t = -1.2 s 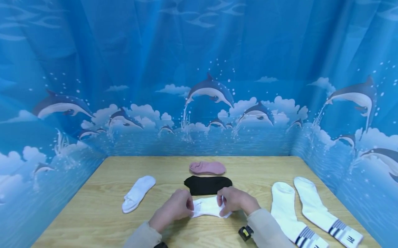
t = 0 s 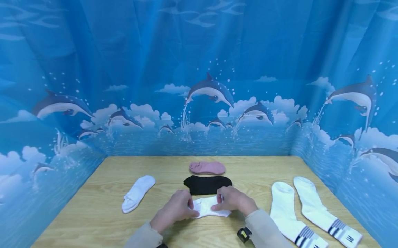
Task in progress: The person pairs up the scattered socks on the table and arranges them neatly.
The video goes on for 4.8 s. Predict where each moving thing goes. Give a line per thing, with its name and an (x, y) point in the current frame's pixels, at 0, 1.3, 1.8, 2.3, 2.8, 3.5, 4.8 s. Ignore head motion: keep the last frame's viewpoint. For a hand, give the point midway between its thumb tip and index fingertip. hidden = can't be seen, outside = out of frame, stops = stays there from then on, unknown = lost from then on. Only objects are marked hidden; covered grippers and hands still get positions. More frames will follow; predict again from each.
white ankle sock: (139, 193) (139, 193) (139, 193) (139, 193) (139, 193) (139, 192) (152, 189)
left hand: (194, 214) (194, 215) (194, 210) (172, 200) (137, 194) (128, 208) (137, 199)
right hand: (216, 209) (221, 210) (217, 206) (196, 191) (173, 179) (160, 183) (167, 178)

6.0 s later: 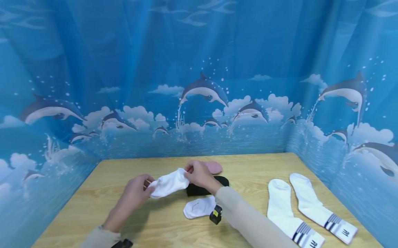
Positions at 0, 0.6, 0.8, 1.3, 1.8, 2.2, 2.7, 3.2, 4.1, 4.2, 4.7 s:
white ankle sock: (169, 184) (179, 184) (180, 184) (185, 186) (191, 187) (196, 188) (201, 190) (205, 193) (206, 198) stops
left hand: (153, 186) (163, 185) (164, 185) (169, 187) (175, 188) (179, 189) (184, 192) (188, 193) (189, 197) stops
right hand: (184, 173) (193, 174) (195, 175) (200, 176) (207, 177) (211, 178) (217, 181) (222, 184) (223, 191) stops

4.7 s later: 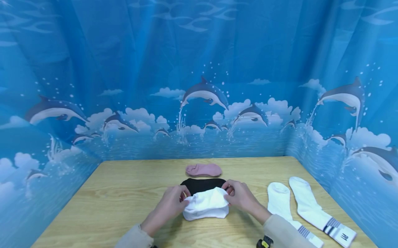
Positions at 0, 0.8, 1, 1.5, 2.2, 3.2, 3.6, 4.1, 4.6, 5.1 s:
white ankle sock: (206, 200) (207, 204) (207, 205) (207, 206) (206, 207) stops
left hand: (189, 200) (189, 202) (189, 202) (188, 203) (198, 200) (199, 210) stops
right hand: (223, 195) (224, 199) (224, 200) (224, 201) (214, 201) (218, 211) (212, 208) (212, 213) (216, 212) (211, 211)

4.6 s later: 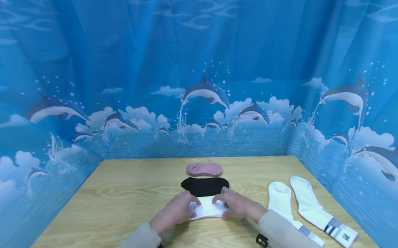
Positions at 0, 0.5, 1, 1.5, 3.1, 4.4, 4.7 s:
white crew sock with black stripes: (284, 214) (284, 214) (284, 214) (284, 214) (283, 215) (274, 213) (274, 213)
left hand: (198, 211) (198, 211) (197, 211) (199, 210) (265, 227) (256, 215) (260, 209)
right hand: (217, 211) (211, 210) (212, 210) (218, 208) (276, 187) unknown

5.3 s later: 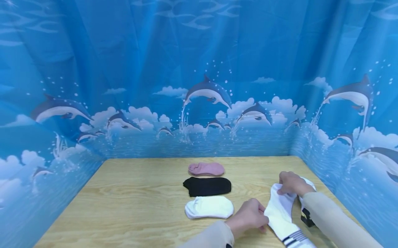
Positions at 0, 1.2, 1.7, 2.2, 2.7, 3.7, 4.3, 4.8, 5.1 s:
white crew sock with black stripes: (279, 214) (272, 207) (268, 202) (265, 199) (264, 197) (262, 195) (258, 194) (255, 195) (253, 196)
right hand: (280, 189) (279, 187) (281, 184) (284, 184) (283, 183) (283, 178) (281, 178) (279, 178) (278, 178)

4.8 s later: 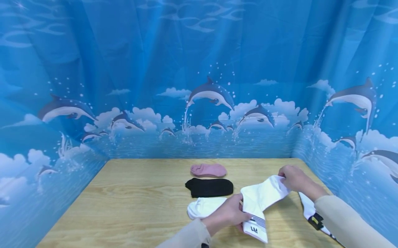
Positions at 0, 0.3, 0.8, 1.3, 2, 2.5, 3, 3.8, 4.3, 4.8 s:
white crew sock with black stripes: (257, 196) (255, 197) (253, 198) (250, 199) (247, 198) (243, 199) (239, 199) (231, 202) (226, 205) (223, 210)
left hand: (251, 212) (248, 214) (244, 216) (240, 215) (234, 215) (228, 215) (223, 215) (212, 216) (206, 217) (202, 222)
right hand: (281, 179) (280, 180) (278, 181) (276, 182) (274, 183) (272, 184) (269, 186) (264, 192) (260, 196) (258, 202)

